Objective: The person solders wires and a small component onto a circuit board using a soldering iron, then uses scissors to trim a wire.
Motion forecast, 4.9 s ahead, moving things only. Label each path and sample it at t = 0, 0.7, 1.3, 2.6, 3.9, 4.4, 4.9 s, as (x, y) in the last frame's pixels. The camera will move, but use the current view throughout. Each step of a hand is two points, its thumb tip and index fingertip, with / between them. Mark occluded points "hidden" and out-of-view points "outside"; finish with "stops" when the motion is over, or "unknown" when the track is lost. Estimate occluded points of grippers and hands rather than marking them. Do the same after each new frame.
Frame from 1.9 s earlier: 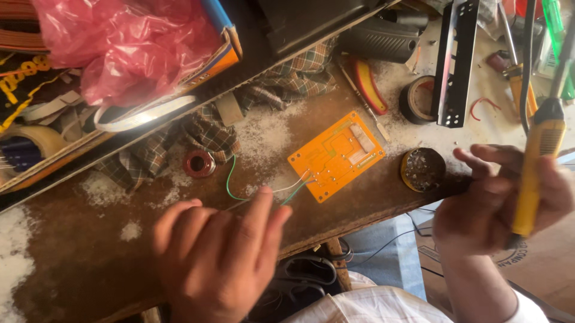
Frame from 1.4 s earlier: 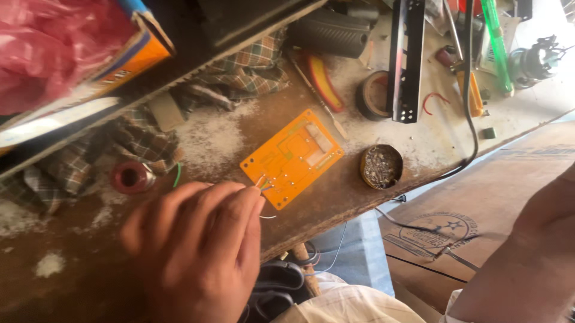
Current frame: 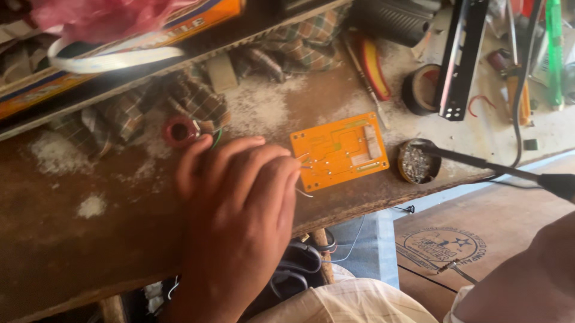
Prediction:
yellow-handled soldering iron: (562, 186) (456, 170) (454, 161) (458, 130) (416, 139) (523, 146) outside
orange circuit board with wires: (340, 152) (334, 148) (331, 141) (330, 146) (331, 144) (333, 148) (333, 151)
left hand: (296, 175)/(293, 170) (289, 174)/(282, 166) (285, 169)/(275, 161) (285, 182)/(274, 170) (274, 178)/(275, 165) (279, 175)/(278, 168) (292, 169)/(289, 162)
right hand: (566, 213)/(572, 200) (524, 182)/(521, 171) (511, 168)/(504, 160) (460, 123)/(451, 115) (465, 134)/(464, 141) unknown

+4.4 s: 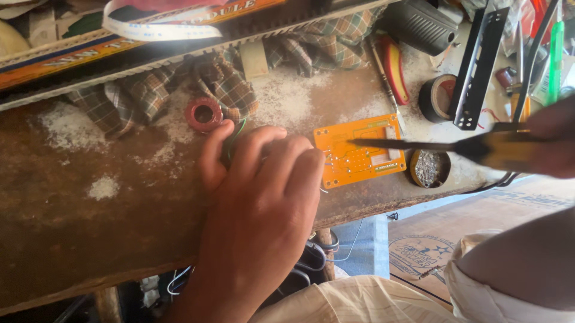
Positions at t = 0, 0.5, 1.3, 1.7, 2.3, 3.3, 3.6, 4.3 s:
yellow-handled soldering iron: (533, 166) outside outside outside outside (554, 169) (552, 169) (442, 158)
orange circuit board with wires: (360, 152) (371, 153) (376, 157) (376, 157) (376, 158) (376, 155) (370, 156) (358, 151)
left hand: (313, 174)/(315, 167) (326, 169)/(325, 162) (329, 169)/(327, 163) (330, 170)/(328, 163) (328, 173)/(327, 163) (331, 170)/(326, 163) (326, 174)/(322, 167) (315, 174)/(315, 164)

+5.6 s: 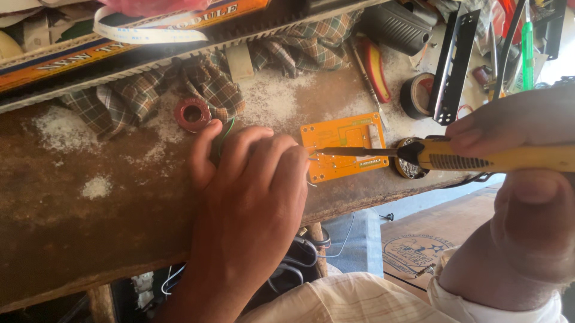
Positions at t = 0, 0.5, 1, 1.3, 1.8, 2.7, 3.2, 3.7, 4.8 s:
yellow-handled soldering iron: (422, 153) (419, 154) (421, 154) (432, 150) (532, 105) (483, 105) (485, 105) (497, 108) (485, 102)
left hand: (306, 168)/(302, 162) (304, 167)/(301, 162) (305, 166)/(301, 161) (307, 167)/(302, 163) (307, 171)/(306, 148) (309, 185)/(292, 184) (323, 200)/(300, 193) (314, 190)/(305, 174) (239, 137)/(246, 119)
right hand: (530, 176)/(480, 151) (532, 181)/(476, 146) (539, 180)/(478, 146) (551, 176)/(492, 153) outside/(530, 135) (564, 151)/(533, 130) (555, 148)/(534, 126) (552, 147)/(536, 119) (559, 150)/(560, 126)

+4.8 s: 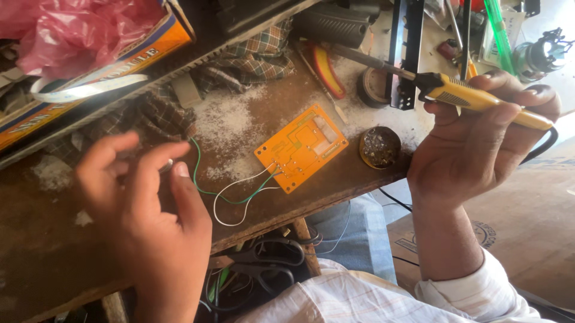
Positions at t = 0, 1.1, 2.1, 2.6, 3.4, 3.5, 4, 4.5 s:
yellow-handled soldering iron: (438, 87) (441, 86) (429, 96) (422, 111) (414, 118) (414, 118) (410, 128) (407, 130)
small red spool of solder wire: (157, 168) hidden (140, 200) (120, 209) (129, 216) (128, 219) (146, 217) (206, 212)
left hand: (181, 166)/(180, 151) (140, 184)/(149, 172) (150, 224)/(132, 181) (152, 211)/(131, 204) (157, 209)/(138, 198) (158, 206)/(149, 199) (177, 205)/(162, 201) (225, 206)/(215, 193)
right hand: (521, 123)/(521, 98) (514, 120)/(529, 88) (510, 115)/(531, 79) (507, 116)/(516, 79) (501, 116)/(506, 73) (501, 115)/(505, 72) (501, 112)/(500, 70) (494, 111)/(494, 70)

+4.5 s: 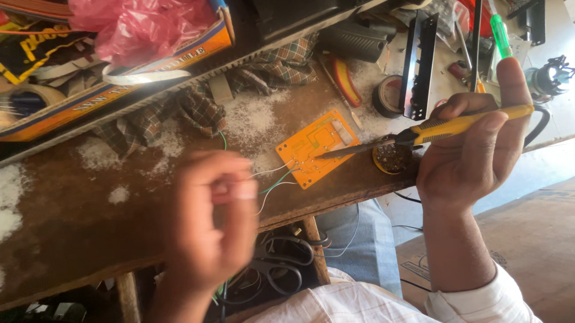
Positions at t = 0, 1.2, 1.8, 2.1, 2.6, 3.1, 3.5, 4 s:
small red spool of solder wire: (225, 190) (283, 183) (284, 181) (284, 180) (265, 174) stops
left hand: (245, 182)/(239, 167) (293, 179)/(295, 167) (293, 177)/(294, 166) (292, 175)/(295, 163) (278, 162)/(286, 147) (274, 159)/(276, 150) (276, 162)/(276, 147) (277, 163)/(278, 149)
right hand: (499, 120)/(500, 84) (488, 125)/(504, 85) (489, 124)/(504, 85) (487, 128)/(505, 86) (493, 136)/(511, 94) (501, 131)/(513, 90) (489, 130)/(508, 89) (503, 133)/(512, 94)

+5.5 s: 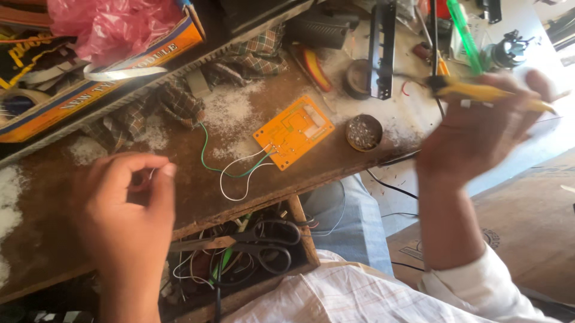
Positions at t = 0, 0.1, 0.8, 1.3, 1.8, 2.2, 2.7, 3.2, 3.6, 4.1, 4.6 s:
yellow-handled soldering iron: (445, 86) (516, 91) (505, 178) (503, 169) stops
orange circuit board with wires: (294, 132) (294, 132) (325, 152) (387, 274) (409, 318) outside outside outside outside (380, 308) (334, 245)
left hand: (168, 166)/(159, 158) (183, 176)/(168, 155) (344, 173)/(324, 108) (391, 305)/(406, 261) outside outside outside outside/(403, 319) outside/(400, 308) outside/(377, 281) (355, 277)/(329, 208)
right hand: (525, 113)/(534, 85) outside/(574, 111) (519, 180)/(524, 174) (458, 196)/(460, 186) (435, 314)/(476, 285) (412, 301)/(435, 297) (411, 312)/(437, 303) outside (421, 304)/(446, 287) (400, 295)/(410, 266) (443, 241)/(443, 216)

